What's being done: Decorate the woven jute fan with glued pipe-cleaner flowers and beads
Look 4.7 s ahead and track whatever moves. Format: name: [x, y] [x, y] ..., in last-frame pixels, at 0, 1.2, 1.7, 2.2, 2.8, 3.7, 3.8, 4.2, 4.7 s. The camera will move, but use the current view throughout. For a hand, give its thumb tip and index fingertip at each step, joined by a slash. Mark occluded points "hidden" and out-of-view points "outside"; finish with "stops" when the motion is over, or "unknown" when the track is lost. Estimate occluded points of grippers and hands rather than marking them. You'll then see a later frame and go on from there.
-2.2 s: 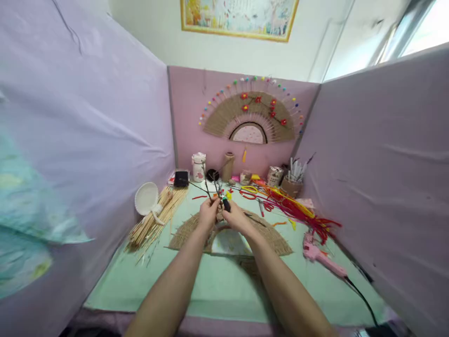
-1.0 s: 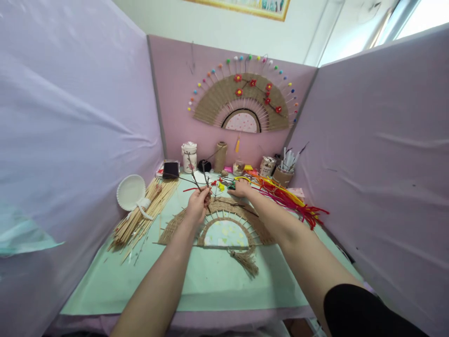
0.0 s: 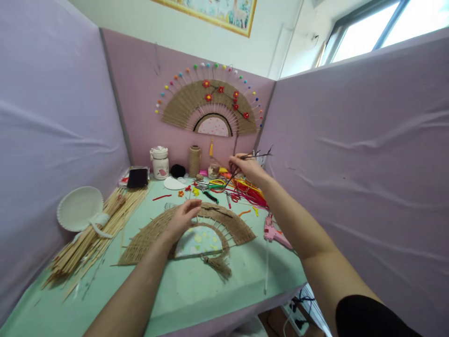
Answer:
large dark branching twig: [242, 162] [267, 152] [267, 155] [267, 159] stops
small forked twig: [191, 196] [191, 196] [191, 198] [188, 201] [189, 186] [195, 203] [198, 204] [193, 205] [194, 206]
left hand: [203, 208]/[202, 202] [196, 201]/[194, 203] [188, 199]/[185, 201] [181, 207]/[184, 207] [190, 193]/[190, 196] [195, 203]/[193, 200] [189, 202]/[188, 197] [185, 201]/[184, 201] [186, 206]/[185, 205]
right hand: [228, 158]/[231, 164] [263, 155]/[266, 152] unknown

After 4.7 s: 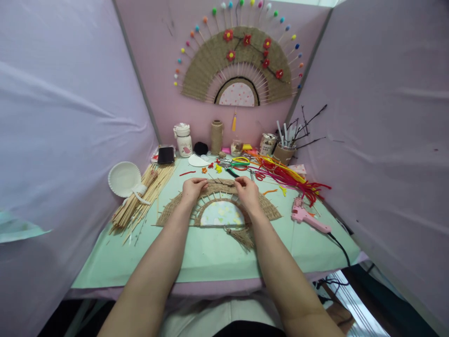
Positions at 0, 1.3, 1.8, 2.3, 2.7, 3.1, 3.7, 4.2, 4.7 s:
left hand: [209, 181]/[207, 179] [205, 185]/[206, 185] [205, 185]/[207, 186] [205, 186]/[207, 188] [204, 187]/[207, 188] [205, 187]/[207, 188] [198, 187]/[201, 186] [201, 190]/[203, 190] [203, 190]/[203, 192]
right hand: [236, 181]/[233, 181] [234, 183]/[231, 184] [234, 183]/[231, 184] [234, 184]/[231, 185] [234, 184]/[231, 185] [234, 184]/[231, 185] [237, 181]/[233, 182] [225, 181]/[223, 180] [219, 183]/[217, 184]

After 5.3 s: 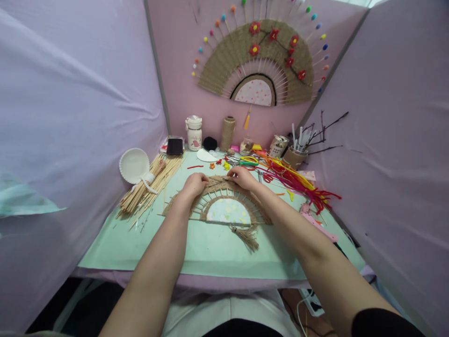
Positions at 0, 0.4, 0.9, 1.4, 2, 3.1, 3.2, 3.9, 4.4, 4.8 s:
small forked twig: [216, 180] [218, 181] [221, 181] [220, 181] [219, 181] [215, 166] [215, 165] [215, 160] [224, 161] [225, 161]
green-handled pruning shears: [239, 164] [239, 164] [239, 164] [239, 164] [240, 166] [227, 169] [225, 170] [242, 185] [255, 176] [252, 178]
right hand: [230, 178]/[227, 178] [239, 174]/[236, 173] [253, 166]/[254, 164] unknown

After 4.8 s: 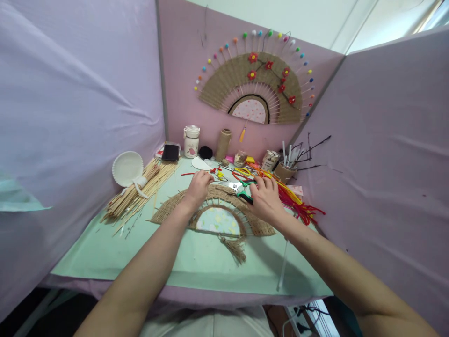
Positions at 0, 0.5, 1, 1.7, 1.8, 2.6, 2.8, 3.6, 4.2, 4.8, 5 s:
small forked twig: [219, 171] [227, 173] [236, 173] [233, 174] [233, 174] [217, 187] [216, 189] [216, 192] [216, 191] [210, 186] [211, 191]
green-handled pruning shears: [243, 189] [252, 187] [257, 186] [253, 186] [253, 186] [254, 181] [250, 178] [239, 177] [243, 180] stops
left hand: [211, 179]/[214, 182] [221, 174]/[222, 177] [227, 173]/[228, 177] [227, 176]/[228, 179] [227, 176]/[228, 179] [211, 187]/[213, 189] [209, 189]/[212, 191] [210, 194]/[210, 196] [210, 192]/[211, 196] [202, 185]/[203, 186] [204, 192]/[204, 193]
right hand: [247, 199]/[251, 190] [253, 196]/[257, 187] [256, 195]/[259, 187] [254, 195]/[256, 186] [254, 195]/[256, 187] [249, 187]/[255, 182] [246, 185]/[252, 181] [233, 182]/[242, 177] [243, 183]/[250, 178] [302, 240]/[300, 235] [298, 242]/[299, 236]

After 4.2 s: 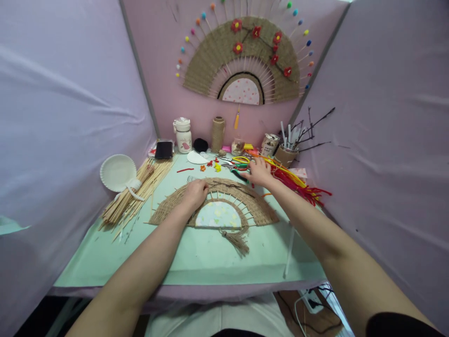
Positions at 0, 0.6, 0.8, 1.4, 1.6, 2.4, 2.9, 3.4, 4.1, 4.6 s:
pink hot glue gun: hidden [302, 221] [301, 220] [308, 215] [297, 210] [250, 193] [245, 189] [244, 189] [250, 187] [251, 187]
left hand: [207, 187]/[208, 190] [198, 180]/[200, 181] [201, 187]/[201, 188] [201, 190]/[203, 191] [201, 191]/[203, 192] [206, 180]/[205, 183] [211, 182]/[209, 187] stops
right hand: [241, 172]/[248, 166] [307, 225]/[305, 220] [303, 227]/[305, 221] [311, 221]/[305, 216] unknown

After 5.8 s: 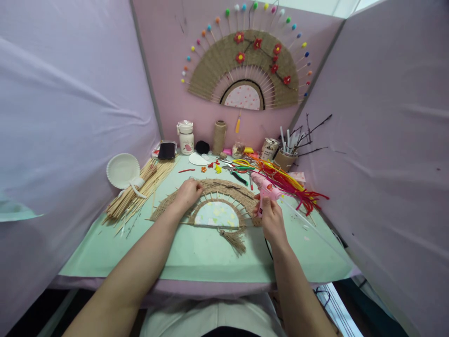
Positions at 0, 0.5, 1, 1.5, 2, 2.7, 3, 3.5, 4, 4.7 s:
pink hot glue gun: [267, 190] [288, 195] [297, 214] [297, 217] [294, 218] [294, 218] [294, 219] [299, 217] [265, 197] hidden
left hand: [201, 188]/[201, 192] [201, 189]/[203, 190] [209, 189]/[212, 189] [208, 189]/[211, 189] [205, 187]/[210, 185] [209, 187]/[213, 185] [206, 186]/[210, 182] [200, 190]/[201, 192] [199, 184]/[199, 188] [199, 185]/[200, 187]
right hand: [265, 193]/[255, 197] [282, 197]/[278, 206] [297, 219]/[299, 219] [297, 220]/[302, 220] [296, 222]/[299, 218] [296, 223]/[299, 218] [296, 223]/[299, 218] [302, 222]/[300, 218] [265, 202]/[257, 209] unknown

